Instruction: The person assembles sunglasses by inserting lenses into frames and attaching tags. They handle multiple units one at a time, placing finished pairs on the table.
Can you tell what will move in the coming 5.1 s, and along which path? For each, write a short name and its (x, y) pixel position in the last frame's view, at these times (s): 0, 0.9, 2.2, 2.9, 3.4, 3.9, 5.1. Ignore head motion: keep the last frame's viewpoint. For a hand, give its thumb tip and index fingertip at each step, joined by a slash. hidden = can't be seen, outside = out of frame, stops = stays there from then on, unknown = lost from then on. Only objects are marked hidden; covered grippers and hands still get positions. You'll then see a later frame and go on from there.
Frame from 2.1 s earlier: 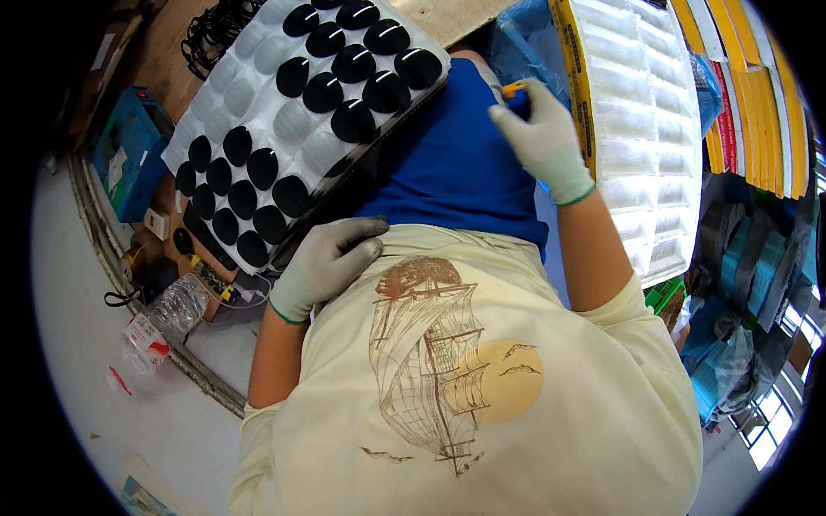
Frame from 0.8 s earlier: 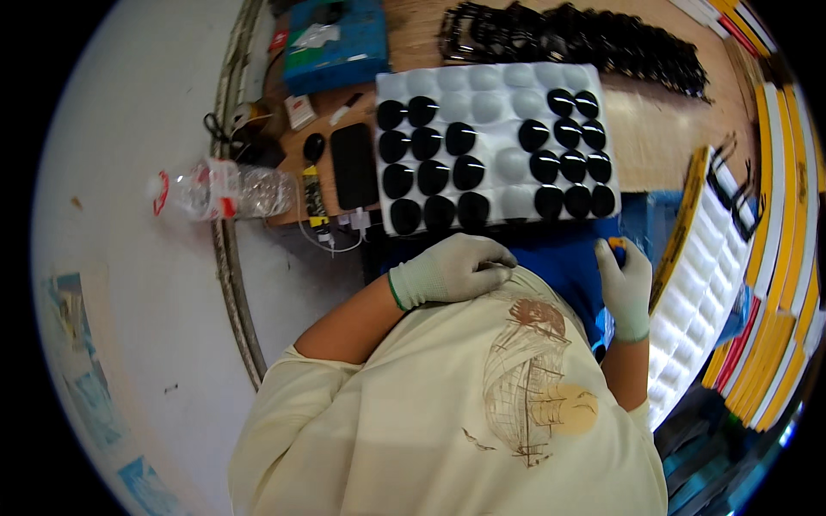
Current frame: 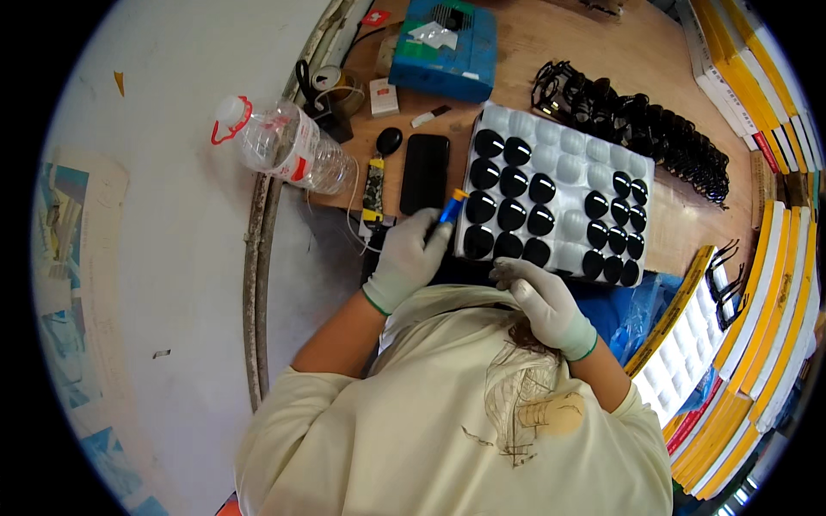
blue lighter with yellow top: (450, 210) (379, 89) stops
black sunglasses frame with gold trim: (543, 88) (543, 88) (543, 88) (543, 88) (543, 88) (543, 88) (520, 68)
dark sunglass lens: (516, 151) (516, 151) (516, 151) (516, 151) (516, 151) (506, 149) (650, 239)
left hand: (447, 228)/(441, 224) (383, 98)/(380, 102) (426, 132)/(410, 124) (456, 276)/(455, 267) (464, 255)/(468, 246) (420, 287)/(413, 274) (511, 50)/(508, 54)
right hand: (516, 283)/(499, 265) (546, 304)/(536, 281) (554, 293)/(549, 267) (587, 321)/(593, 305) (608, 305)/(615, 292) (501, 156)/(518, 144) (639, 264)/(650, 259)

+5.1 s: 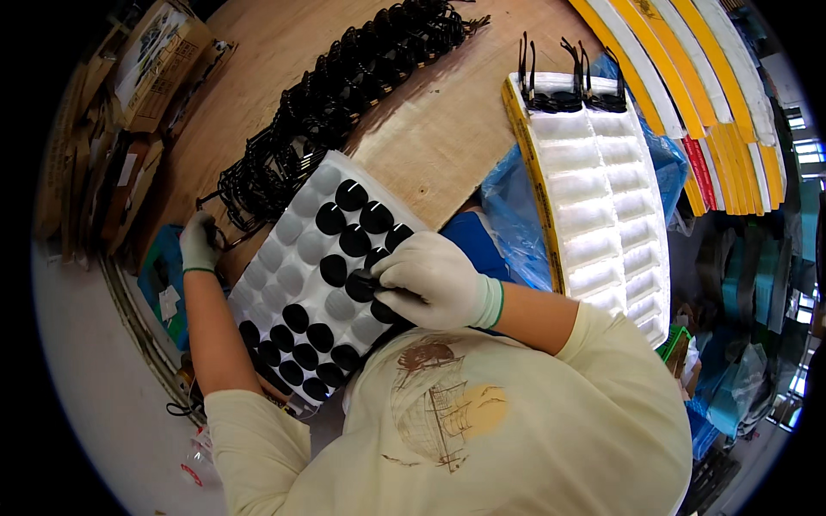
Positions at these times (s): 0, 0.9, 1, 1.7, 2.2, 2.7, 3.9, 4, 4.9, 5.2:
black sunglasses frame with gold trim: (217, 222) (318, 364) (323, 371) (338, 379) (349, 373) (344, 390) (376, 306) (377, 299) (367, 309) (387, 289)
dark sunglass lens: (364, 284) (304, 375) (309, 378) (326, 386) (338, 380) (330, 402) (372, 298) (374, 290) (398, 331) (398, 341)
dark sunglass lens: (351, 195) (351, 195) (351, 195) (351, 195) (351, 195) (351, 195) (351, 195) (351, 195) (324, 217) (292, 327)
left hand: (198, 228)/(200, 234) (317, 394)/(323, 366) (319, 402)/(330, 373) (331, 407)/(344, 378) (339, 404)/(346, 381) (335, 420)/(340, 402) (376, 325)/(352, 292) (376, 317)/(352, 283) (332, 218)/(305, 216) (297, 319)/(283, 322)
right hand: (387, 308)/(387, 296) (324, 368)/(313, 351) (327, 368)/(330, 360) (338, 377)/(347, 377) (355, 373)/(368, 373) (348, 413)/(354, 403) (391, 321)/(391, 302) (392, 313)/(392, 294) (416, 318)/(400, 324) (408, 350)/(379, 310)

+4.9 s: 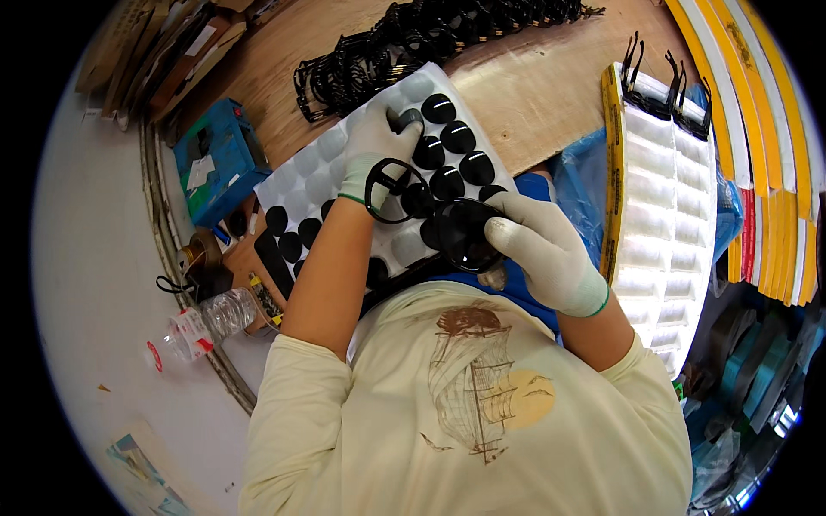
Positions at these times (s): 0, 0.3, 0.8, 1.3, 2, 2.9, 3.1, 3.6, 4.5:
black sunglasses frame with gold trim: (432, 210) (447, 210) (325, 300) (327, 327) (326, 325) (324, 322) (329, 322) (349, 317) (329, 330)
dark sunglass lens: (469, 235) (452, 256) (354, 328) hidden hidden (342, 348) hidden hidden hidden
dark sunglass lens: (407, 123) (337, 210) (341, 298) (357, 307) (359, 302) (350, 276) (356, 284) (372, 282) (345, 298)
left hand: (414, 126)/(386, 118) (343, 207)/(326, 207) (325, 305)/(309, 288) (335, 330)/(340, 310) (348, 318)/(354, 305) (345, 301)/(356, 286) (347, 304)/(359, 293) (374, 301)/(375, 295) (349, 322)/(350, 311)
right hand: (494, 226)/(466, 233) (467, 262)/(451, 210) (393, 303)/(373, 275) (388, 324)/(382, 324) (391, 316)/(385, 315) (383, 299)/(371, 294) (389, 306)/(379, 303) (385, 308)/(397, 293) (396, 324)/(369, 295)

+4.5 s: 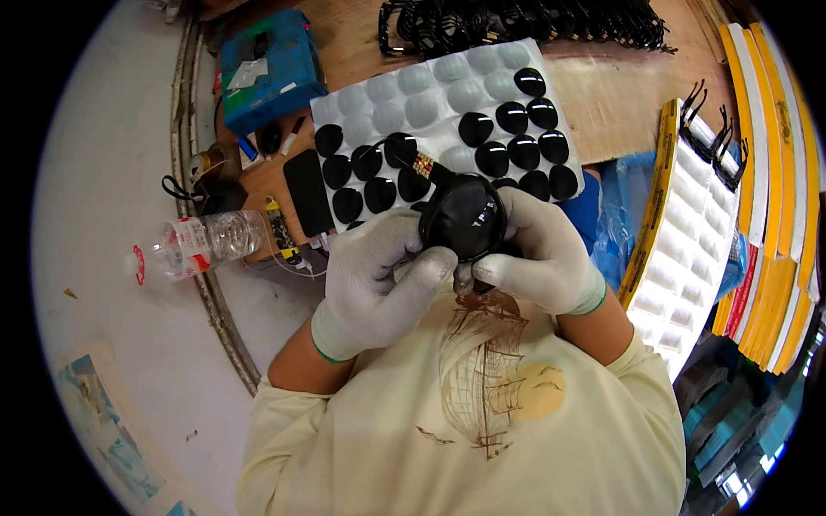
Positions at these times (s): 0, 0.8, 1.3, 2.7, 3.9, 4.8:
black sunglasses frame with gold trim: (466, 241) (457, 212) (589, 125) stops
black sunglasses frame with gold trim: (387, 28) (387, 28) (379, 38) (326, 201) (410, 213) (408, 210)
dark sunglass lens: (462, 217) (451, 221) hidden (605, 132) stops
dark sunglass lens: (329, 139) (329, 139) (329, 139) (417, 206) (408, 199) (408, 194)
left hand: (444, 251)/(435, 241) (450, 236)/(455, 200) (390, 32)/(386, 42) (311, 209)/(326, 198) (397, 234)/(400, 224) (405, 233)/(397, 205)
right hand: (484, 267)/(458, 229) (486, 243)/(464, 229) (586, 129)/(588, 123) (425, 202)/(421, 165) (436, 200)/(442, 221) (430, 228)/(440, 227)

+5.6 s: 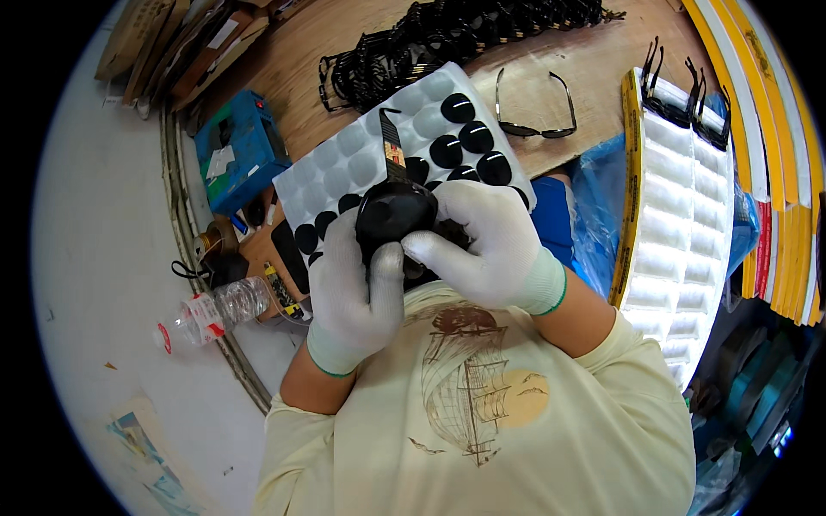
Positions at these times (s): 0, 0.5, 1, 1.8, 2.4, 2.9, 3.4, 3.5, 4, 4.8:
black sunglasses frame with gold trim: (394, 231) (456, 218) (439, 239) (455, 201) (475, 184) (455, 242) (401, 280) (390, 287) (386, 294) (390, 296)
dark sunglass lens: (396, 214) (462, 191) (448, 215) (490, 226) (506, 219) (470, 273) hidden hidden hidden hidden
dark sunglass lens: (457, 108) (457, 108) (457, 108) (457, 108) (437, 102) (355, 243) (383, 277) (378, 278) (381, 290) (385, 293)
left hand: (389, 245)/(380, 208) (442, 222)/(457, 193) (419, 282)/(444, 229) (410, 91)/(401, 85) (451, 110)/(431, 108) (353, 255)/(337, 248) (361, 284)/(357, 259) (351, 289)/(363, 255) (356, 312)/(372, 277) (366, 310)/(373, 298)
right hand: (416, 247)/(435, 234) (495, 189)/(476, 209) (475, 222)/(472, 231) (514, 220)/(485, 223) (524, 228)/(504, 209) (473, 270)/(447, 231) (412, 301)/(395, 284) (408, 304)/(398, 298) (413, 305)/(410, 309) (409, 312)/(410, 310)

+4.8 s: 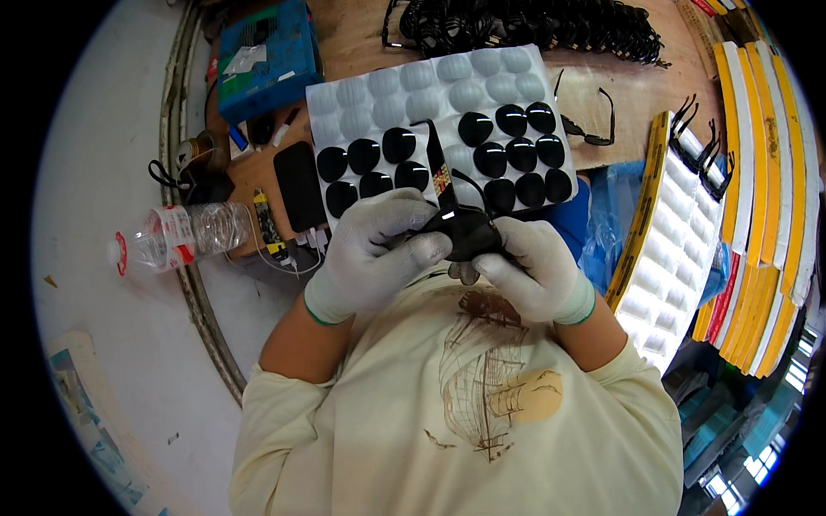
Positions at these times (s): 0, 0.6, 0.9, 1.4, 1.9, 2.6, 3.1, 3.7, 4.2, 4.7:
black sunglasses frame with gold trim: (462, 239) (471, 221) (473, 226) (485, 237) (449, 230) (436, 238) (476, 250) (597, 150) (573, 138) (577, 136)
dark sunglass lens: hidden (481, 261) hidden hidden hidden hidden (441, 264) (530, 160) (557, 128) (564, 127)
dark sunglass lens: (463, 232) (468, 188) (474, 205) (490, 224) (465, 209) (438, 221) (498, 247) hidden hidden hidden
left hand: (441, 248)/(439, 238) (444, 221)/(446, 202) (451, 224)/(453, 221) (465, 246)/(453, 233) (415, 234)/(418, 237) (400, 235)/(414, 214) (462, 272)/(461, 249) (391, 162)/(449, 110) (392, 105)/(470, 103) (381, 23)/(375, 28)
right hand: (479, 260)/(474, 260) (484, 228)/(465, 222) (492, 238)/(472, 232) (474, 258)/(507, 260) (467, 266)/(455, 208) (465, 267)/(441, 236) (475, 267)/(458, 225) (593, 154)/(590, 138) (574, 140)/(568, 136) (579, 147)/(578, 122)

